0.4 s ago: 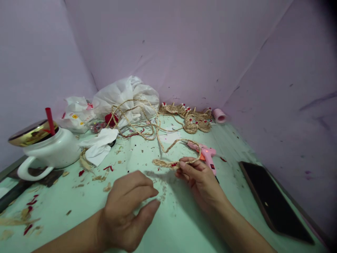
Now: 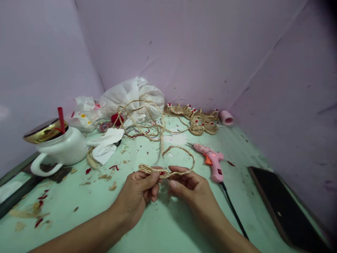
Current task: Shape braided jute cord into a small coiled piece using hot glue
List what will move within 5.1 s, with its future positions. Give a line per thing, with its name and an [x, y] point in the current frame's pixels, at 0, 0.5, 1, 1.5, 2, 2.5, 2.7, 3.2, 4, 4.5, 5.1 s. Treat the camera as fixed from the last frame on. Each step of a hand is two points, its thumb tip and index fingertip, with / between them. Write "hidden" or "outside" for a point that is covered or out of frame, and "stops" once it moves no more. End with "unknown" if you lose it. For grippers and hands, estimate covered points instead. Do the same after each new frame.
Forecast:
braided jute cord with coiled end: [154, 171] [148, 167] [147, 166] [145, 163] [145, 162] [146, 162] [146, 162] [146, 163] [149, 165] stops
pink hot glue gun: [212, 158] [212, 158] [210, 158] [231, 145] [208, 171] [201, 173] [201, 173] [200, 172] [199, 174] [206, 172] [198, 178]
left hand: [162, 171]/[162, 175] [157, 167]/[154, 172] [155, 165]/[156, 166] [153, 163]/[154, 164] [152, 162]/[154, 162] [153, 163]/[154, 161] [152, 163]/[154, 161] [153, 163]/[155, 160] [157, 168]/[158, 162] [156, 166]/[157, 162] [157, 167]/[153, 179]
right hand: [167, 183]/[168, 171] [214, 158]/[220, 161] [207, 164]/[216, 167] [218, 157]/[220, 147] [206, 188]/[197, 182] [201, 187]/[195, 188] [200, 187]/[194, 189] [200, 187]/[197, 192] [200, 188]/[199, 192] [203, 186]/[204, 195] [198, 193]/[198, 205]

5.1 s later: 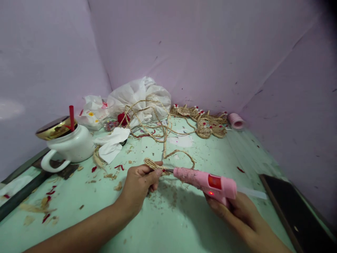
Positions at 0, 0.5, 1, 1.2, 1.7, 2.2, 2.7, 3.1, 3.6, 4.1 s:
braided jute cord with coiled end: [155, 167] [156, 167] [157, 167] [155, 166] [156, 168] [156, 170] [160, 177] [163, 188] [166, 202] [167, 195]
pink hot glue gun: [209, 184] [205, 188] [199, 205] [234, 172] [234, 162] [225, 166] [222, 167] stops
left hand: [164, 170]/[160, 181] [164, 170]/[161, 180] [164, 170]/[165, 170] [162, 168]/[163, 168] [164, 172]/[160, 164] [164, 172]/[158, 169] [168, 180]/[164, 179] [171, 194]/[166, 193] [171, 210]/[167, 210] [171, 207]/[165, 201]
right hand: [207, 200]/[207, 213] [206, 204]/[192, 190] [211, 214]/[193, 191] [226, 186]/[218, 177] [230, 172]/[225, 174] [221, 175]/[222, 174] [191, 186]/[191, 185] [192, 193]/[192, 200] [174, 200]/[173, 200] [175, 197]/[172, 201]

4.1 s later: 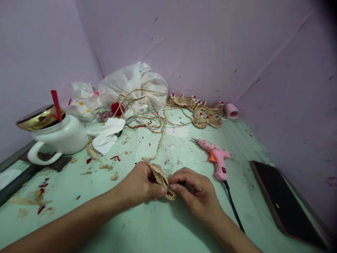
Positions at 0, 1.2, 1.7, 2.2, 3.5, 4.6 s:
braided jute cord with coiled end: [164, 183] [162, 178] [166, 184] [168, 182] [163, 179] [171, 178]
left hand: [168, 193]/[162, 189] [163, 189]/[153, 193] [162, 184]/[167, 182] [163, 185]/[168, 184] [139, 159]/[154, 156] [176, 184]/[173, 196]
right hand: [172, 184]/[169, 188] [173, 187]/[170, 178] [171, 188]/[168, 185] [176, 189]/[172, 183] [176, 188]/[171, 184] [179, 191]/[180, 186]

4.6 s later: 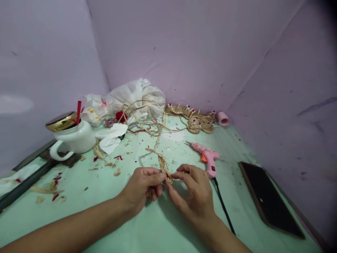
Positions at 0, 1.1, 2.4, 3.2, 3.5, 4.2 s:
braided jute cord with coiled end: [165, 169] [165, 174] [164, 170] [164, 170] [162, 170] [166, 195]
left hand: [168, 173]/[166, 184] [175, 187]/[168, 197] [158, 181]/[164, 171] [168, 176]/[170, 178] [168, 177]/[171, 178] [166, 202]/[166, 204]
right hand: [171, 180]/[172, 176] [172, 187]/[173, 194] [170, 195]/[162, 188] [183, 164]/[183, 156] [178, 159]/[177, 158] [168, 164]/[160, 175]

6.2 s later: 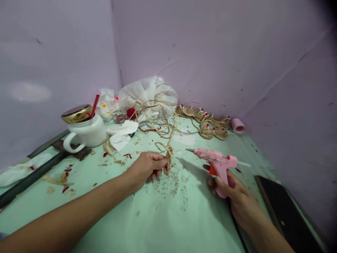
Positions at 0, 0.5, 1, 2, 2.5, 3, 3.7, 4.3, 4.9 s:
braided jute cord with coiled end: [168, 160] [169, 162] [171, 169] [171, 172] [171, 171] [171, 171] [171, 170] [172, 173] [173, 174]
pink hot glue gun: [218, 163] [208, 173] [209, 177] [211, 177] [212, 175] [213, 172] [217, 169] stops
left hand: [171, 161]/[165, 170] [170, 163]/[168, 170] [171, 170]/[171, 171] [171, 173]/[169, 177] [170, 172]/[169, 179] [172, 170]/[169, 178] [173, 172]/[170, 178] [174, 174]/[170, 179] [175, 175]/[171, 181]
right hand: [215, 174]/[211, 172] [210, 185]/[201, 188] [212, 191]/[205, 194] [213, 191]/[208, 196] [214, 189]/[208, 192] [215, 187]/[210, 191] [217, 183]/[213, 187] [217, 183]/[217, 190] [218, 183]/[214, 189]

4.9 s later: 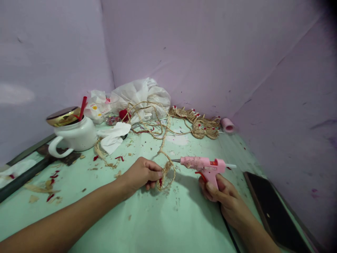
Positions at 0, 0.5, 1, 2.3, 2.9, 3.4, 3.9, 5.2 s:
braided jute cord with coiled end: [165, 175] [165, 179] [155, 199] [159, 169] [160, 175] [162, 174] [164, 173] [166, 172]
pink hot glue gun: [206, 168] [212, 159] stops
left hand: [166, 175]/[163, 182] [165, 181]/[160, 187] [152, 199]/[150, 205] [158, 166]/[157, 169] [152, 185]/[157, 183] [159, 181]/[159, 181] [160, 179]/[157, 182] [160, 175]/[157, 181]
right hand: [207, 182]/[205, 187] [212, 167]/[217, 170] [178, 172]/[166, 179] [171, 179]/[168, 181] [172, 180]/[174, 185] [171, 176]/[172, 182] [169, 175]/[170, 183] [178, 171]/[177, 175]

